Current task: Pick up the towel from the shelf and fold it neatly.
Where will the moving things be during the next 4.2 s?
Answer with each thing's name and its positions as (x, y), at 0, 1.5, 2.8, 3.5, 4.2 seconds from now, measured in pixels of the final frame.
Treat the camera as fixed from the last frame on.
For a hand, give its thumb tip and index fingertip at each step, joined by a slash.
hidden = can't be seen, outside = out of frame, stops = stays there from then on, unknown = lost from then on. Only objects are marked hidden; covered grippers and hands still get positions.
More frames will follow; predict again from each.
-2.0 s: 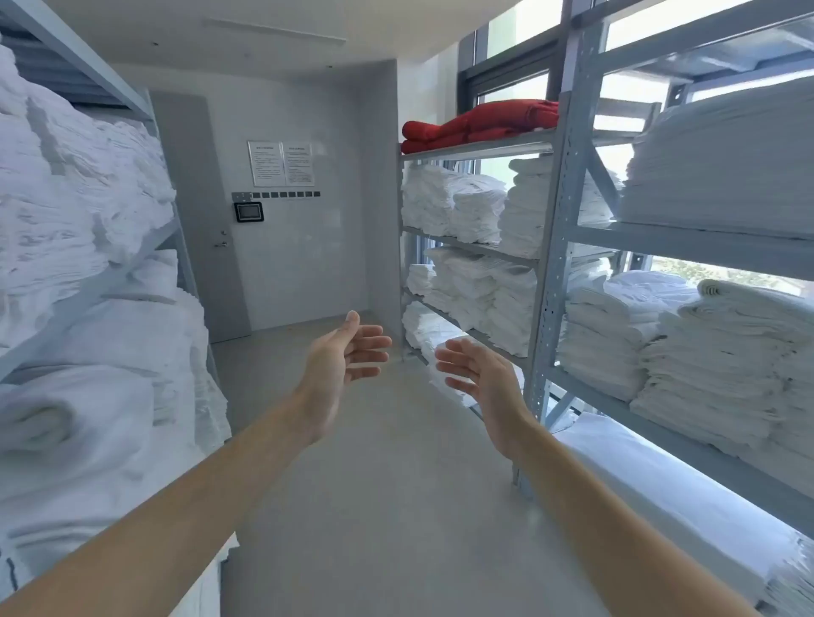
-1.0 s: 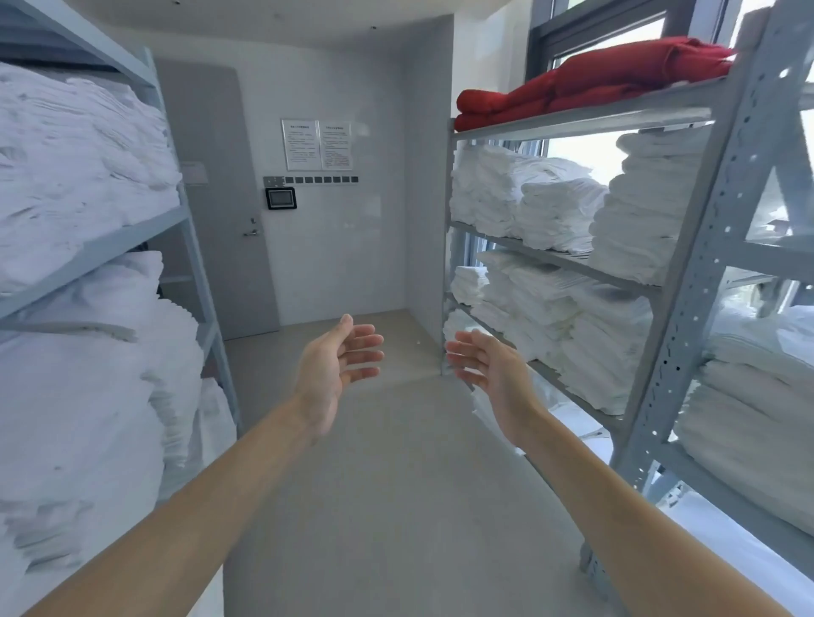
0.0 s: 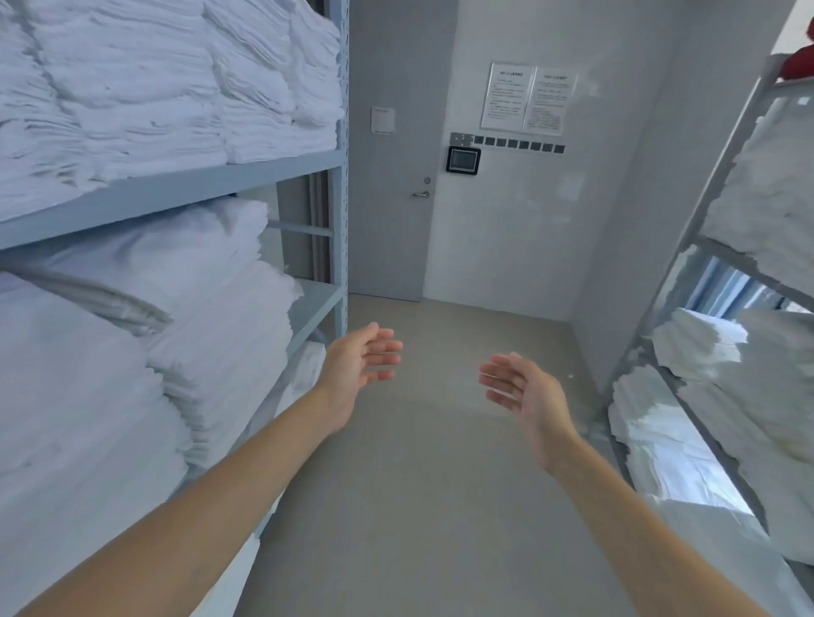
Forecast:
left hand: (374, 329)/(393, 339) (338, 238)/(344, 242) (280, 258)/(283, 261) (274, 268)/(274, 270) (279, 269)/(280, 270)
right hand: (510, 358)/(489, 363) (378, 234)/(371, 239) (303, 248)/(300, 252) (293, 267)/(290, 271) (281, 263)/(282, 267)

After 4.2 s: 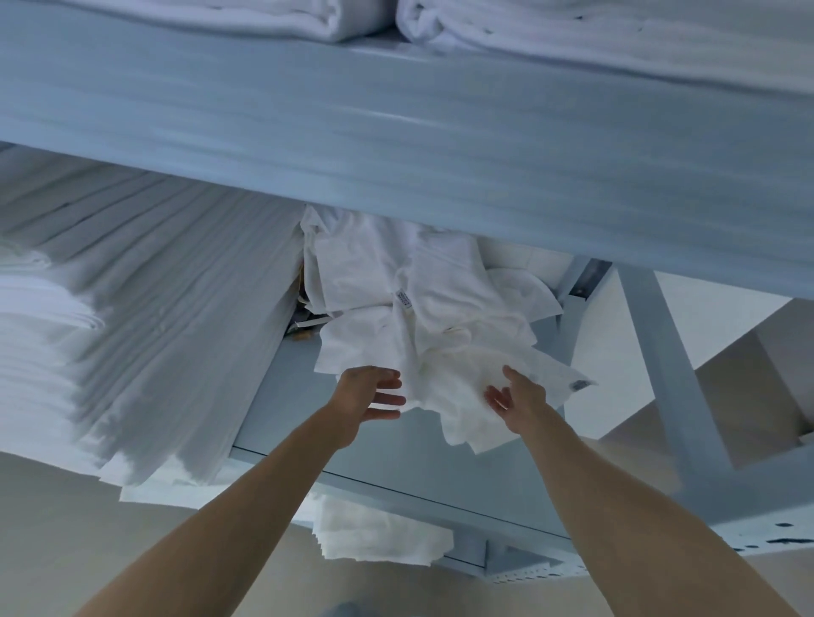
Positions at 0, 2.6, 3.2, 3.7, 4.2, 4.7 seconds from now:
white hand towel: (460, 366) (512, 336) (501, 400) (492, 429) (406, 505) (367, 540)
left hand: (389, 377)/(400, 381) (439, 331)/(442, 300) (519, 324)/(556, 334) (391, 471)/(386, 436) (163, 468)/(200, 462) (125, 470)/(164, 488)
right hand: (497, 369)/(505, 375) (563, 302)/(594, 328) (535, 451)/(530, 431) (794, 517)/(689, 456) (623, 553)/(558, 498) outside/(451, 533)

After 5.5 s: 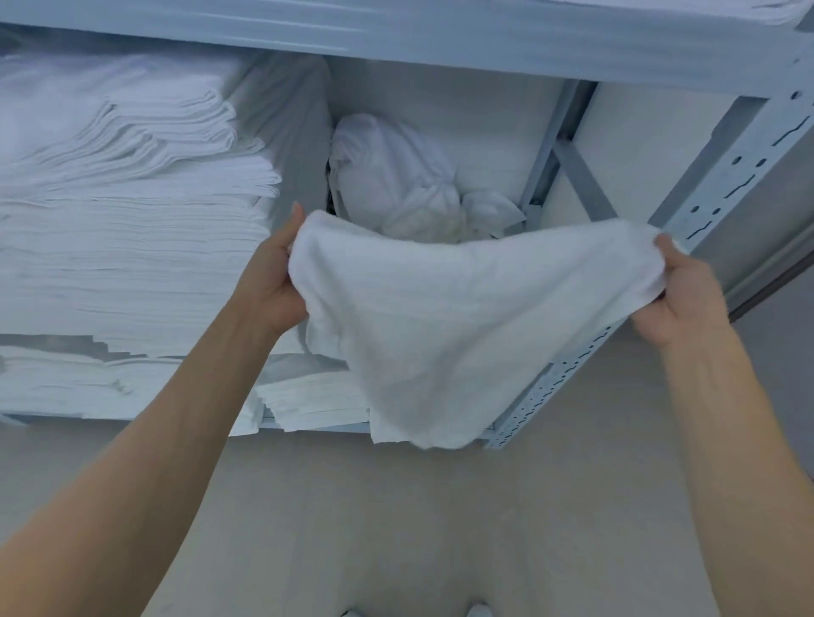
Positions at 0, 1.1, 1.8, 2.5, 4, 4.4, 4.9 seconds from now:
white hand towel: (458, 318) (516, 443) (480, 417) (474, 426) (485, 445) (507, 489) (503, 460)
left hand: (311, 207)/(351, 223) (401, 329)/(399, 307) (356, 340)/(347, 325) (351, 361)/(339, 362) (446, 367)/(429, 375) (498, 389)/(498, 392) (531, 389)/(543, 389)
right hand: (646, 239)/(629, 231) (605, 370)/(597, 348) (639, 364)/(637, 365) (620, 386)/(615, 376) (574, 388)/(588, 411) (518, 397)/(505, 403) (528, 405)/(531, 424)

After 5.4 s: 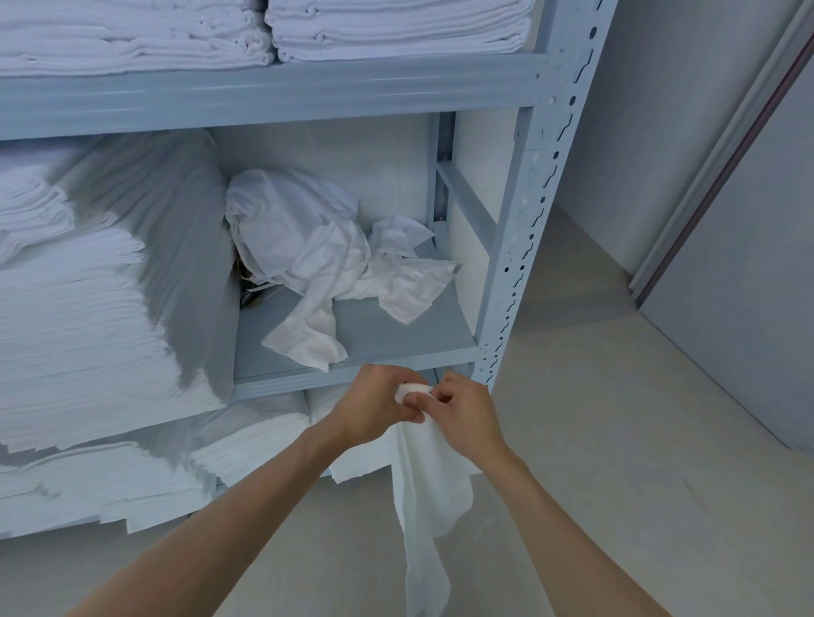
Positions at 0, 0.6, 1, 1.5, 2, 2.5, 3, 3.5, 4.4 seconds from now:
white hand towel: (426, 490) (405, 412) (424, 393) (366, 449) (387, 388) (366, 485) (358, 448) (368, 436) (387, 427)
left hand: (424, 419)/(429, 393) (368, 368)/(375, 353) (363, 344)/(366, 331) (361, 349)/(361, 328) (363, 408)/(363, 401) (354, 368)/(366, 378) (322, 376)/(331, 387) (319, 399)/(314, 371) (326, 375)/(317, 374)
right hand: (406, 392)/(430, 413) (477, 388)/(477, 388) (495, 353)/(501, 333) (381, 347)/(386, 344) (341, 257)/(343, 244) (428, 421)/(436, 455) (436, 388)/(434, 398) (414, 386)/(422, 350) (438, 361)/(446, 382)

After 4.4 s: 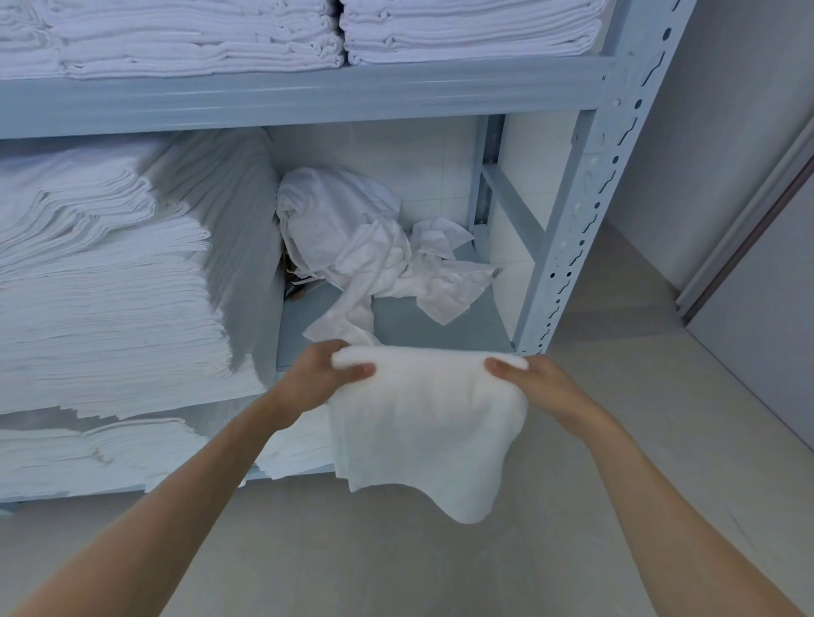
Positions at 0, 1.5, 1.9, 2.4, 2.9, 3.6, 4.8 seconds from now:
white hand towel: (430, 422) (427, 411) (439, 390) (473, 355) (455, 379) (460, 322) (456, 331)
left hand: (375, 367)/(364, 365) (364, 393)/(372, 380) (358, 338)/(373, 326) (408, 351)/(420, 351) (406, 361)/(418, 359) (424, 305)/(419, 303) (419, 323)/(425, 324)
right hand: (485, 361)/(489, 383) (490, 392)/(478, 372) (522, 376)/(508, 334) (570, 340)/(561, 338) (515, 365)/(502, 364) (498, 303)/(503, 304) (483, 325)/(482, 313)

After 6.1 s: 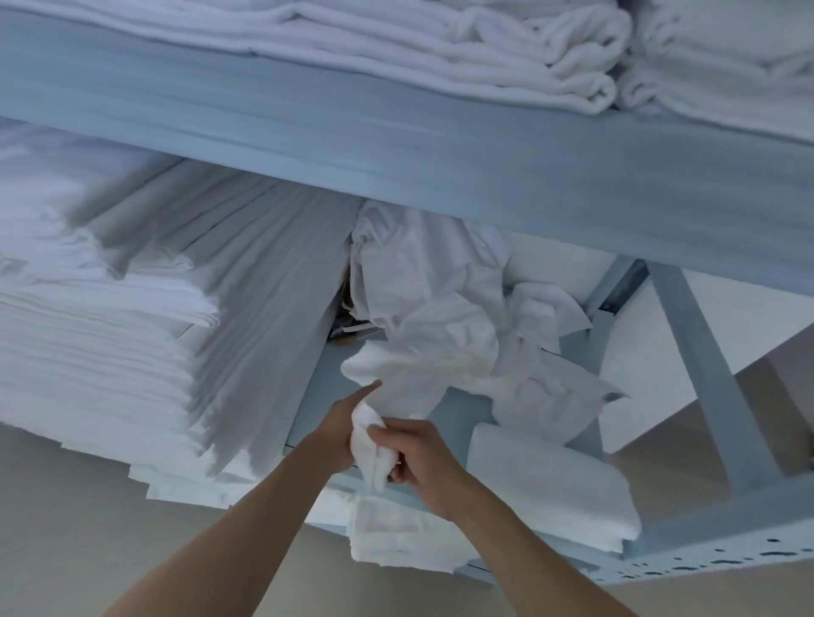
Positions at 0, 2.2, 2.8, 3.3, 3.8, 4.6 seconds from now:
white hand towel: (407, 375) outside outside outside outside outside
left hand: (384, 386)/(398, 407) outside outside outside outside (402, 518)/(363, 590)
right hand: (368, 432)/(359, 435) (458, 535)/(445, 599) outside outside outside outside

